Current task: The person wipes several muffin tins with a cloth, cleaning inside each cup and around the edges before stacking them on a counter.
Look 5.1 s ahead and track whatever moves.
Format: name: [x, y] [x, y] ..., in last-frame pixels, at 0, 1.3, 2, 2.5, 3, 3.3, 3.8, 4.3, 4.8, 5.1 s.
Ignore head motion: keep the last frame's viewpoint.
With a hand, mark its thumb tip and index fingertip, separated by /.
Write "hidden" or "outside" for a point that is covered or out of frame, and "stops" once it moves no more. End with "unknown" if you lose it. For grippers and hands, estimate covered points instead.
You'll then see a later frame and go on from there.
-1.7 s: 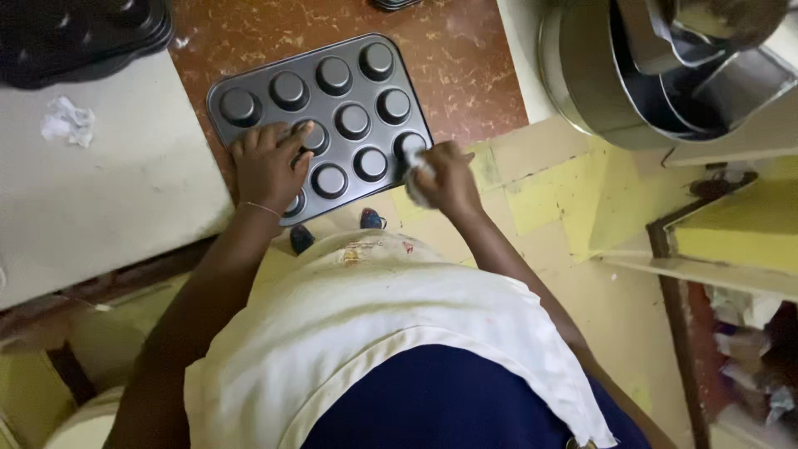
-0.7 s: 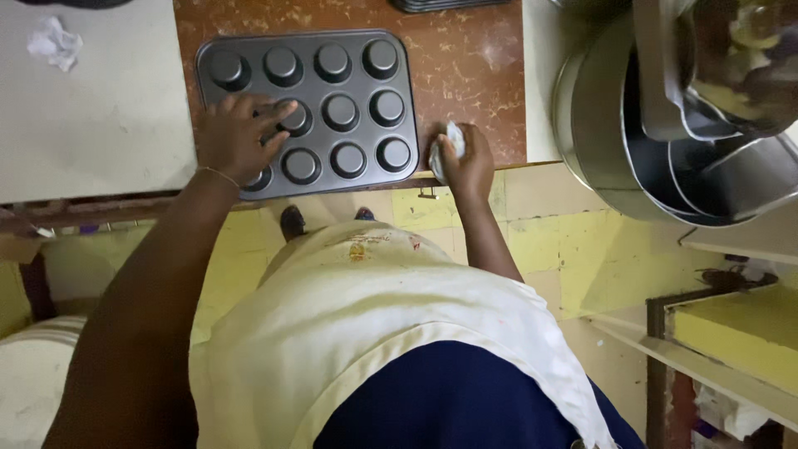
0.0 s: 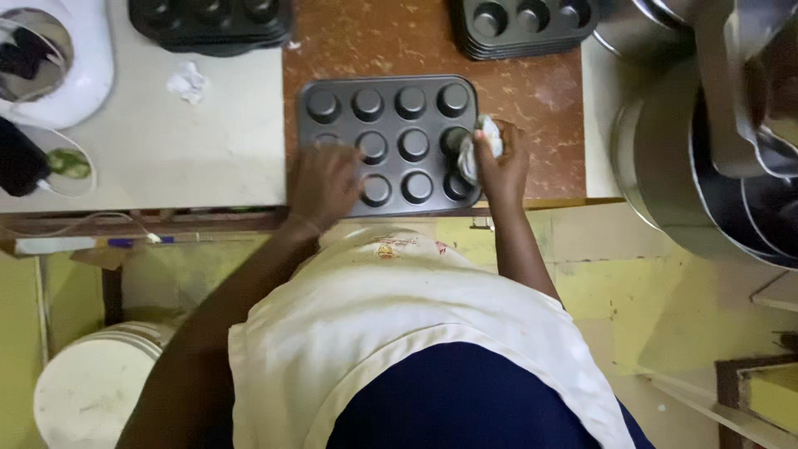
dark metal twelve-cup muffin tin: [389, 146] [363, 151] [368, 154] [369, 162] [366, 167] [369, 162] [369, 160] [377, 165] [368, 149] [352, 132]
crumpled white wiping cloth: [479, 147] [287, 121] [305, 119] [310, 110] [310, 103] [306, 112] [311, 110] [312, 106] [340, 123] [308, 129]
left hand: [369, 176]/[365, 154] [339, 197]/[336, 194] [341, 199]/[339, 192] [335, 202]/[335, 199] [333, 197]/[330, 197] [342, 197]/[339, 195] [344, 195]/[340, 194] [346, 196]/[342, 191] [341, 185]/[333, 178] [320, 199]/[299, 167]
right hand: [481, 134]/[489, 124] [287, 137]/[283, 120] [308, 143]/[302, 134] [306, 121]/[304, 104] [311, 100]/[306, 81] [310, 112]/[316, 107] [303, 125]/[304, 100] [300, 111]/[310, 104] [330, 113]/[343, 101] [306, 135]/[313, 123]

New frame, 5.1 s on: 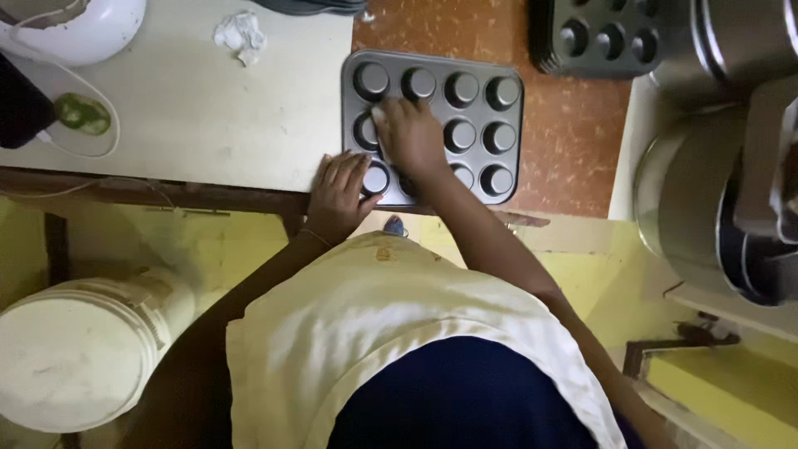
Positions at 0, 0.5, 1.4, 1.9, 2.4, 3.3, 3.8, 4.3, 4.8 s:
dark metal twelve-cup muffin tin: [433, 130] [433, 131] [435, 148] [487, 155] [441, 140] [436, 147] [432, 144] [436, 151] [435, 155]
crumpled white wiping cloth: [379, 115] [370, 155] [523, 174] [584, 186] [539, 175] [472, 126] [420, 60] [417, 69] [383, 55]
left hand: [384, 194]/[368, 158] [379, 195]/[363, 156] [364, 127]/[344, 116] [373, 96]/[364, 49] [357, 137]/[344, 87] [431, 192]/[428, 153] [426, 187]/[425, 154] stops
right hand: [376, 122]/[385, 109] [363, 149]/[373, 144] [526, 151]/[532, 153] [633, 164]/[617, 162] [520, 174]/[534, 161] [444, 151]/[452, 125] [409, 66]/[407, 50] [414, 36]/[419, 39] [372, 24]/[390, 16]

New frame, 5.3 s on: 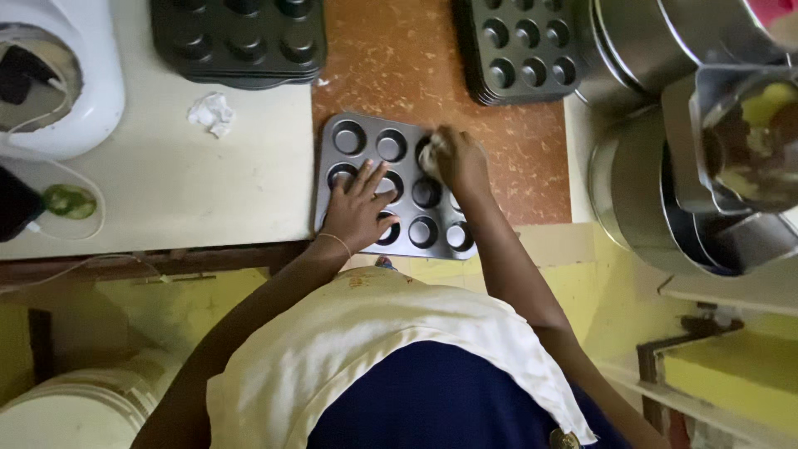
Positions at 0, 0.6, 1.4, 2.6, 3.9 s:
dark metal twelve-cup muffin tin: [403, 188] [407, 189] [404, 187] [404, 187] [403, 167]
crumpled white wiping cloth: [431, 153] [379, 141] [423, 148] [423, 150] [426, 197]
left hand: [399, 221]/[395, 195] [404, 222]/[380, 180] [402, 223]/[382, 192] [405, 221]/[383, 190] [383, 154]/[370, 108]
right hand: [439, 154]/[440, 130] [380, 144]/[383, 143] [422, 156]/[425, 153] [407, 164]/[427, 151] [427, 198]/[436, 183]

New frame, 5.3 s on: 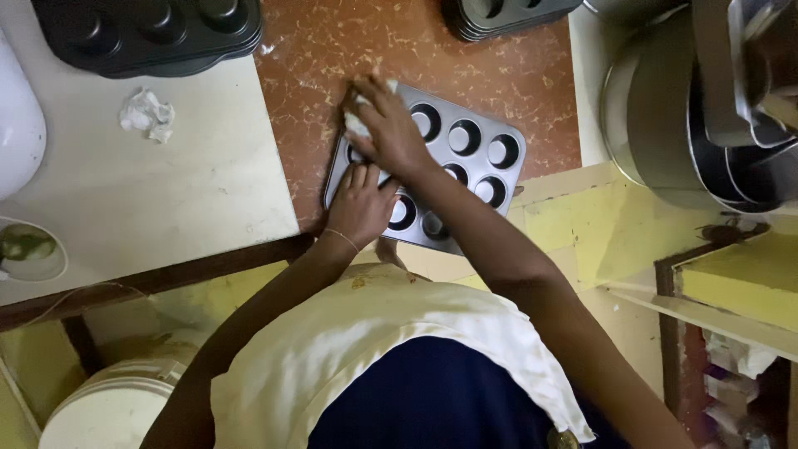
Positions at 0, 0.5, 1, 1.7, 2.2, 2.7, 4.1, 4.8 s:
dark metal twelve-cup muffin tin: [424, 170] [416, 175] [412, 180] [407, 171] [413, 173] [408, 173] [403, 163] [404, 148]
crumpled white wiping cloth: [362, 112] [364, 106] [341, 111] [479, 100] [468, 118] [422, 128] [432, 154] [458, 185]
left hand: [396, 195]/[395, 182] [393, 202]/[390, 181] [387, 209]/[383, 192] [388, 200]/[384, 179] [386, 203]/[388, 180] [384, 200]/[387, 177] [383, 192]/[384, 170] [380, 184]/[381, 162]
right hand: [346, 131]/[345, 103] [358, 99]/[367, 84] [338, 127]/[329, 104] [463, 115]/[476, 97] [462, 125]/[476, 118] [422, 154]/[426, 114] [424, 174]/[436, 140] [454, 199]/[464, 172]

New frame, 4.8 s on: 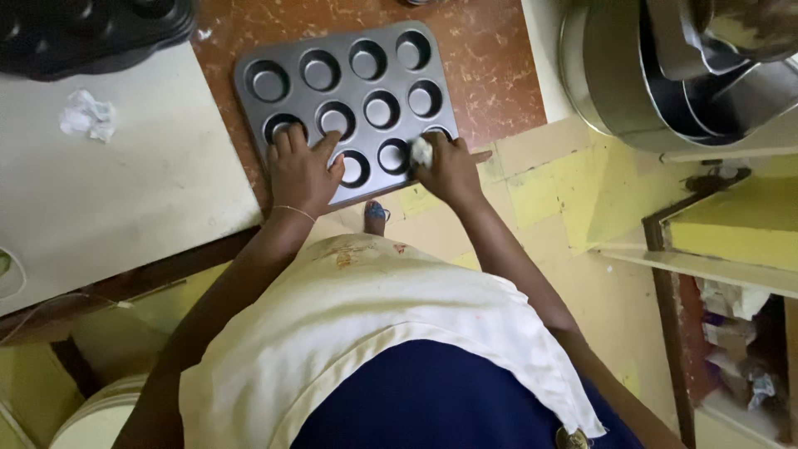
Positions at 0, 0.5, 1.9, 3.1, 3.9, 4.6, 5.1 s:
dark metal twelve-cup muffin tin: [352, 115] [365, 116] [364, 105] outside outside stops
crumpled white wiping cloth: [421, 152] [387, 143] [452, 116] outside [436, 82] [439, 87] [464, 116]
dark metal twelve-cup muffin tin: [90, 22] [90, 22] [90, 22] [90, 22] outside outside [298, 49]
left hand: [338, 159]/[335, 135] [306, 154]/[285, 119] [303, 153]/[277, 115] [260, 136]/[263, 120] [131, 45]/outside outside [212, 84]/[195, 76]
right hand: [420, 167]/[426, 138] [381, 157]/[394, 121] [441, 112]/[459, 105] outside [440, 57]/[442, 61] [444, 63]/[444, 65] [474, 75]/[449, 70]

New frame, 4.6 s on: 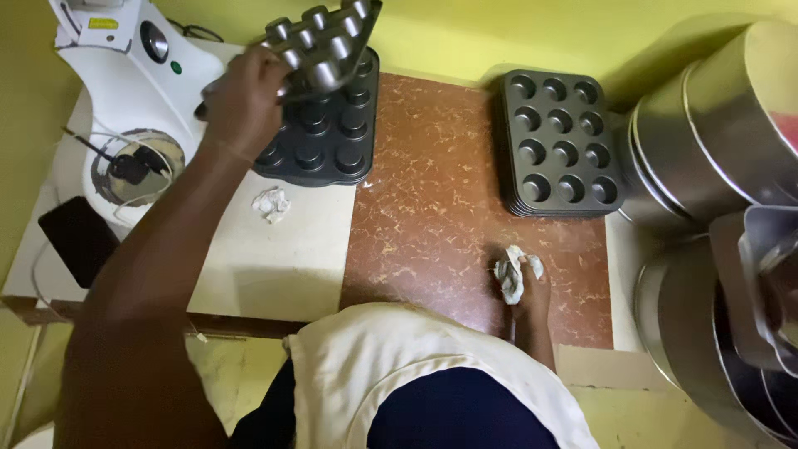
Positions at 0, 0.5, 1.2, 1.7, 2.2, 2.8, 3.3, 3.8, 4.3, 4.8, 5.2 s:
crumpled white wiping cloth: [512, 273] [526, 305] [554, 351] [408, 254] [431, 216] [427, 230] [459, 226] [460, 232] [507, 242] [508, 268] [503, 274]
dark metal twelve-cup muffin tin: [299, 56] [419, 210] [439, 273] [434, 268] [433, 265] [443, 271] [444, 274] [442, 269] [445, 267] stops
left hand: [274, 85]/[285, 59] [358, 216]/[349, 206] [371, 266]/[361, 233] [410, 300]/[400, 255] [413, 299]/[404, 248] [413, 303]/[411, 252] [414, 308]/[415, 256] [411, 304]/[414, 252] [414, 303]/[417, 250] [413, 301]/[416, 248] [417, 297]/[420, 244]
right hand: [522, 258]/[521, 258] [544, 277]/[524, 265] [555, 328]/[575, 328] [404, 267]/[413, 246] [426, 223]/[444, 205] [436, 237]/[437, 235] [458, 225]/[476, 225] [458, 230]/[474, 226] [503, 261]/[507, 239] [509, 281]/[509, 260] [517, 274]/[511, 272]

